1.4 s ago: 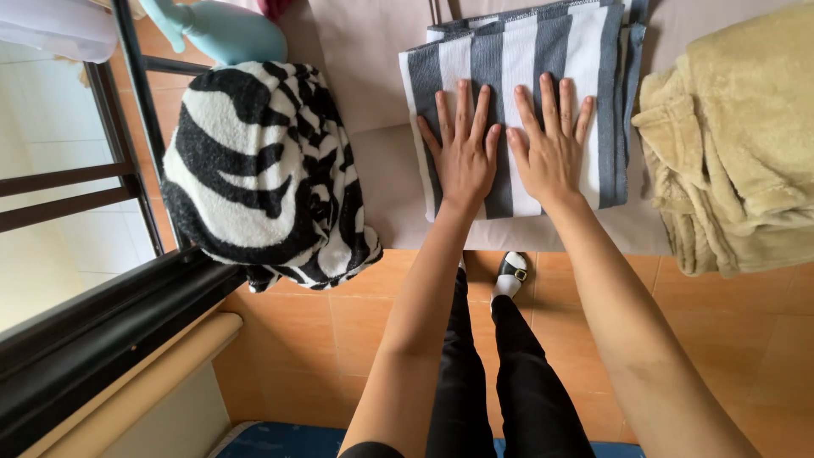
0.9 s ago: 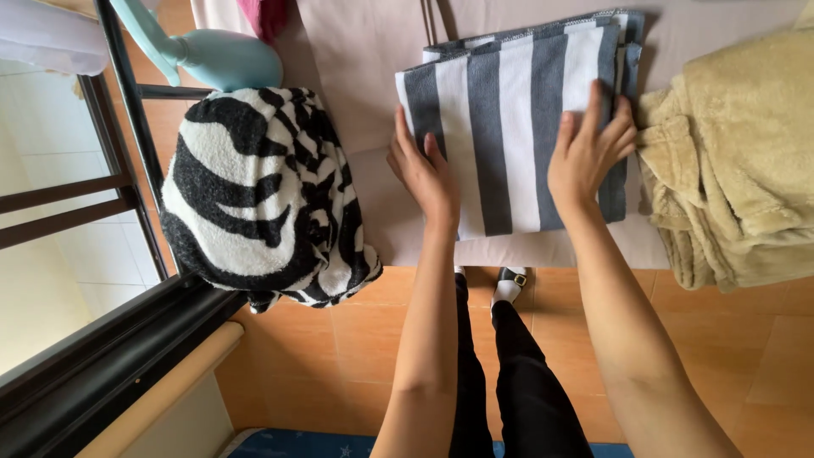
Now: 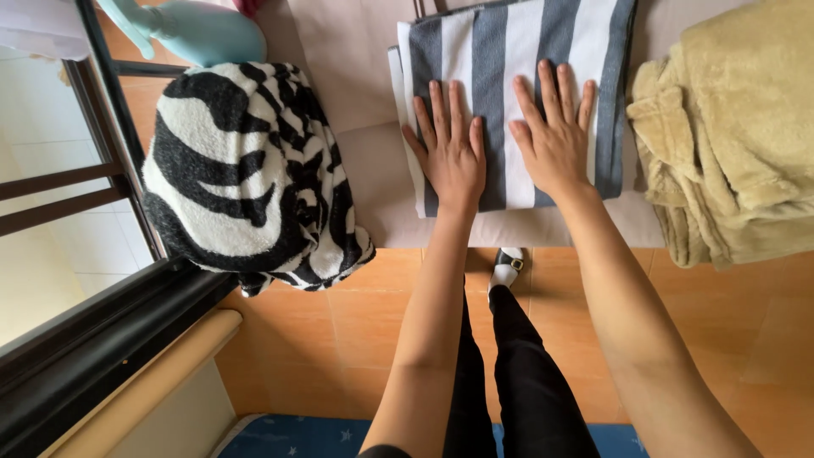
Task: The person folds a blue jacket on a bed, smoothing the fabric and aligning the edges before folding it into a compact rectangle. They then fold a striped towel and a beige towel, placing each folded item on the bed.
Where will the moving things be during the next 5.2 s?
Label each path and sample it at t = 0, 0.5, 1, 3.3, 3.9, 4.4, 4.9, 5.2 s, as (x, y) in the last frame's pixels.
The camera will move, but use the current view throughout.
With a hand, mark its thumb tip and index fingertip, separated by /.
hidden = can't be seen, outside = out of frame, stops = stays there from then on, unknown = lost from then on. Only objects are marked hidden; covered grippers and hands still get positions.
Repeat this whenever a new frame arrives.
grey and white striped towel: (511, 104) (505, 117) (506, 211) outside outside outside outside outside
left hand: (477, 122)/(454, 88) (478, 221)/(485, 166) (432, 266)/(432, 247) outside outside unknown
right hand: (514, 125)/(521, 82) (565, 216)/(553, 167) (578, 252)/(590, 221) outside outside outside (661, 128)/(723, 63) (648, 179)/(727, 92)

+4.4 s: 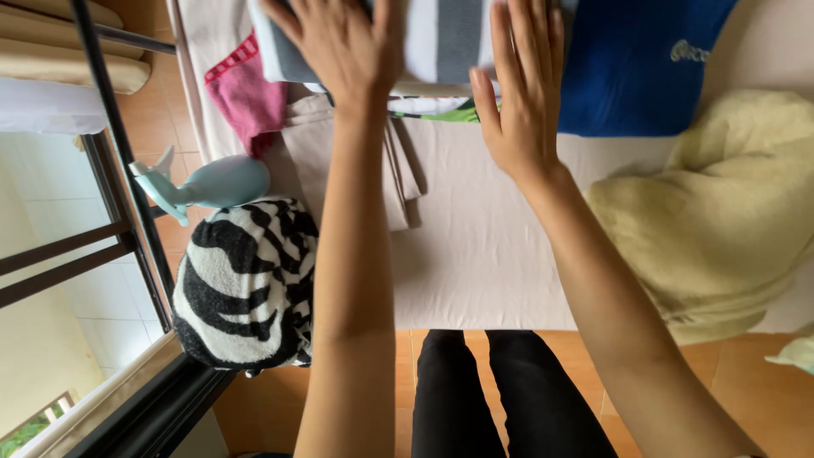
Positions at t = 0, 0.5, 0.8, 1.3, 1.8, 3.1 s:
grey and white striped towel: (420, 28) (410, 104) stops
right hand: (475, 74)/(495, 12) (609, 274)/(653, 238) (604, 296)/(663, 246) (560, 296)/(602, 264) (404, 261)/(439, 222) (305, 234)/(295, 213)

